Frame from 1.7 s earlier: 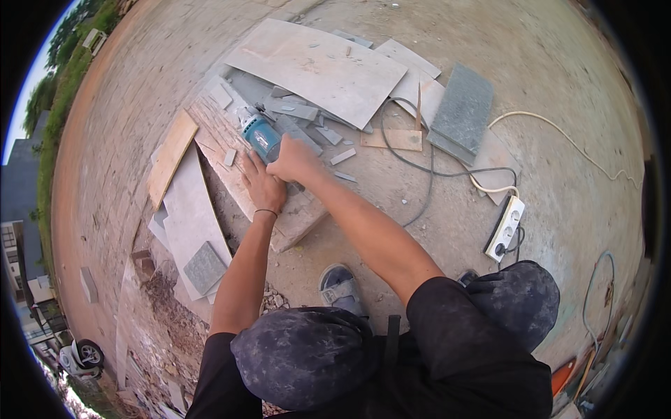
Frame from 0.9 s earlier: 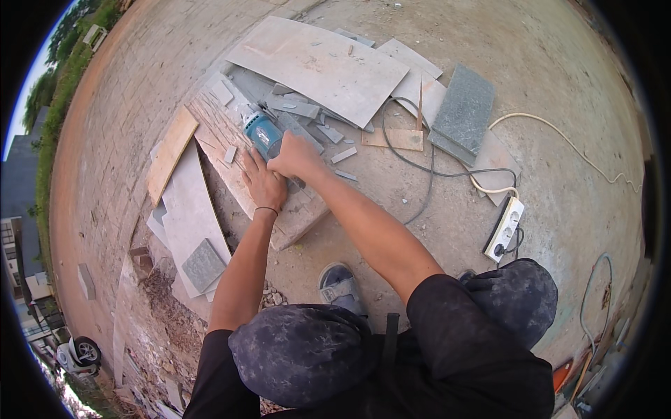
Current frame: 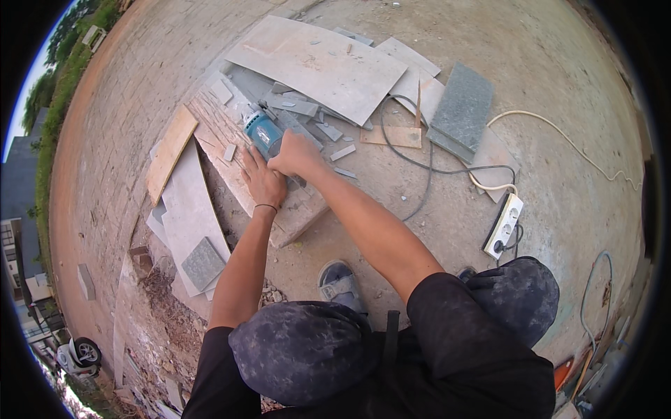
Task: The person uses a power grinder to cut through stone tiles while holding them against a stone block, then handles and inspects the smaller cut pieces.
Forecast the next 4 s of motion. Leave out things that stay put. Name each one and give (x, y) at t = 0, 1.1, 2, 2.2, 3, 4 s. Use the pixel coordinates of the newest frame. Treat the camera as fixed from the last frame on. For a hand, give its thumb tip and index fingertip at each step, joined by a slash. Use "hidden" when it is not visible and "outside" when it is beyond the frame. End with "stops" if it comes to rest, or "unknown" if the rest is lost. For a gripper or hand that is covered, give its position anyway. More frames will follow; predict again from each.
teal angle grinder: (263, 132) (267, 136) (269, 139) (272, 140) (275, 145) (281, 151)
right hand: (275, 163)/(291, 142) (276, 167)/(295, 146) (277, 170)/(299, 151) (279, 171)/(300, 152) (291, 181)/(305, 158) (296, 187)/(311, 163)

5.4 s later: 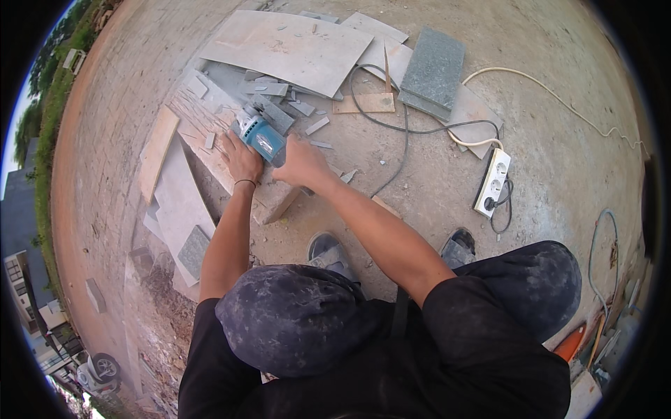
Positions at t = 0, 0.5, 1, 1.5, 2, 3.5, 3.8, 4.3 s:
teal angle grinder: (264, 140) (268, 141) (271, 145) (277, 148) (281, 152) (283, 152) (280, 150) (274, 146)
right hand: (280, 172)/(295, 146) (283, 174)/(299, 149) (290, 179)/(302, 155) (293, 183)/(306, 158) (297, 188)/(310, 160) (301, 186)/(312, 161) (298, 184)/(310, 158) (292, 177)/(304, 154)

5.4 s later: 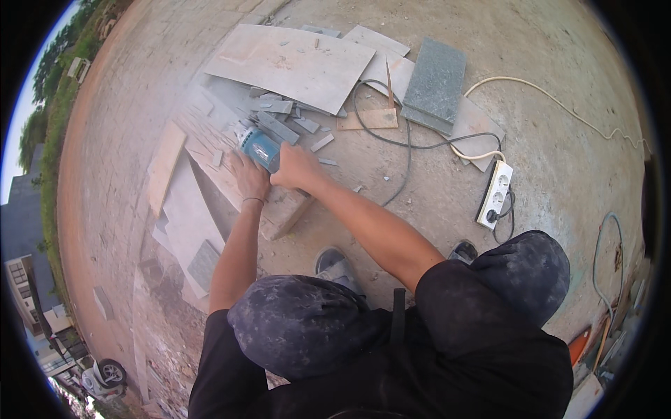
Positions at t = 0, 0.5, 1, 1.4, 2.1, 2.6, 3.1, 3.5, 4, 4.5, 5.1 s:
teal angle grinder: (260, 149) (251, 142) (251, 137) (250, 139) (253, 142) (258, 144) (259, 146) (263, 149) (266, 151) (269, 154) (273, 157)
right hand: (278, 177)/(288, 155) (268, 168)/(280, 146) (263, 164)/(275, 141) (261, 163)/(277, 142) (266, 169)/(280, 145) (271, 172)/(284, 148) (274, 175)/(286, 150) (278, 177)/(290, 153) (282, 180)/(295, 157) (285, 184)/(299, 160) (289, 187)/(302, 164)

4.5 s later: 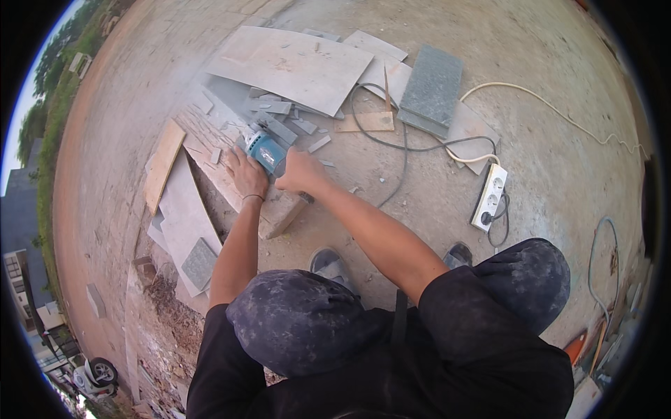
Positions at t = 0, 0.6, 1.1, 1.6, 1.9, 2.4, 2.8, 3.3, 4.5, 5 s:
teal angle grinder: (266, 153) (270, 156) (274, 159) (277, 162) (279, 163) (294, 158) (352, 122) (372, 114) (475, 119) (517, 163)
small gray stone tile: hidden hidden (250, 149) (252, 148) (254, 148) (257, 147) (258, 144) (238, 190) (194, 274) (194, 274)
right hand: (282, 183)/(296, 160) (286, 186)/(299, 164) (290, 191)/(303, 167) (293, 194)/(306, 168) (294, 197)/(308, 167) (304, 191)/(321, 170) (355, 153)/(370, 141) (373, 139)/(378, 135) (464, 135)/(468, 133) (503, 171)/(505, 172)

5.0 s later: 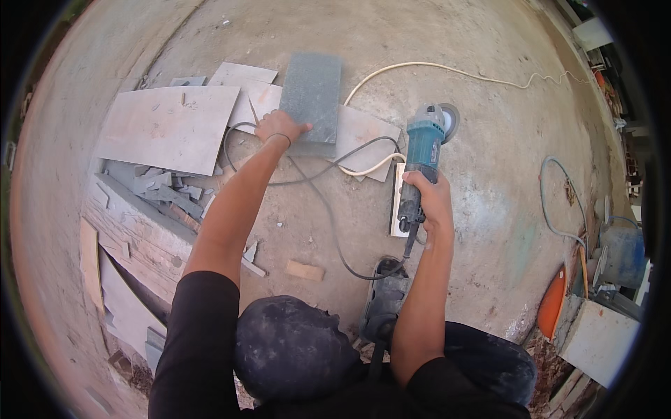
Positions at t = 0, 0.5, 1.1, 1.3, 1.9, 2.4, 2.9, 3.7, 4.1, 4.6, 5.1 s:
teal angle grinder: (423, 157) (424, 151) (372, 125) (309, 124) (248, 156) (175, 186) (137, 219) (142, 217) stops
large gray-green rectangular stone tile: (311, 97) (313, 89) (167, 229) (159, 250) (168, 243) (160, 239) (163, 231) hidden hidden hidden hidden
left hand: (310, 127)/(282, 123) (284, 88)/(283, 92) (127, 256)/(134, 254) (132, 276)/(139, 271) (137, 266)/(135, 267) (191, 272)/(150, 247) (160, 254)/(138, 251) unknown
right hand: (408, 174)/(412, 170) (408, 176)/(412, 169) (357, 157)/(365, 148) (303, 162)/(314, 149) (247, 197)/(259, 176) (187, 223)/(198, 193) (158, 246)/(162, 217) (158, 244)/(166, 215) (158, 244)/(167, 215) unknown

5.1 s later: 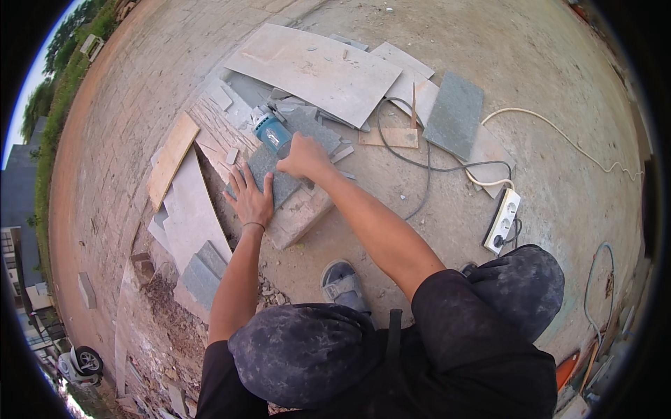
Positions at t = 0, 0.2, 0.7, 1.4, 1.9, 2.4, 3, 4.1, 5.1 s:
teal angle grinder: (274, 134) (273, 135) (276, 137) (281, 140) (283, 143) (285, 146) (290, 150) (298, 157) (305, 166)
right hand: (281, 166)/(300, 145) (281, 168)/(300, 147) (285, 170)/(303, 149) (290, 175)/(308, 152) (293, 177)/(311, 154) (298, 180)/(314, 157) (302, 183)/(317, 161) (313, 193)/(327, 170) (321, 203)/(335, 180)

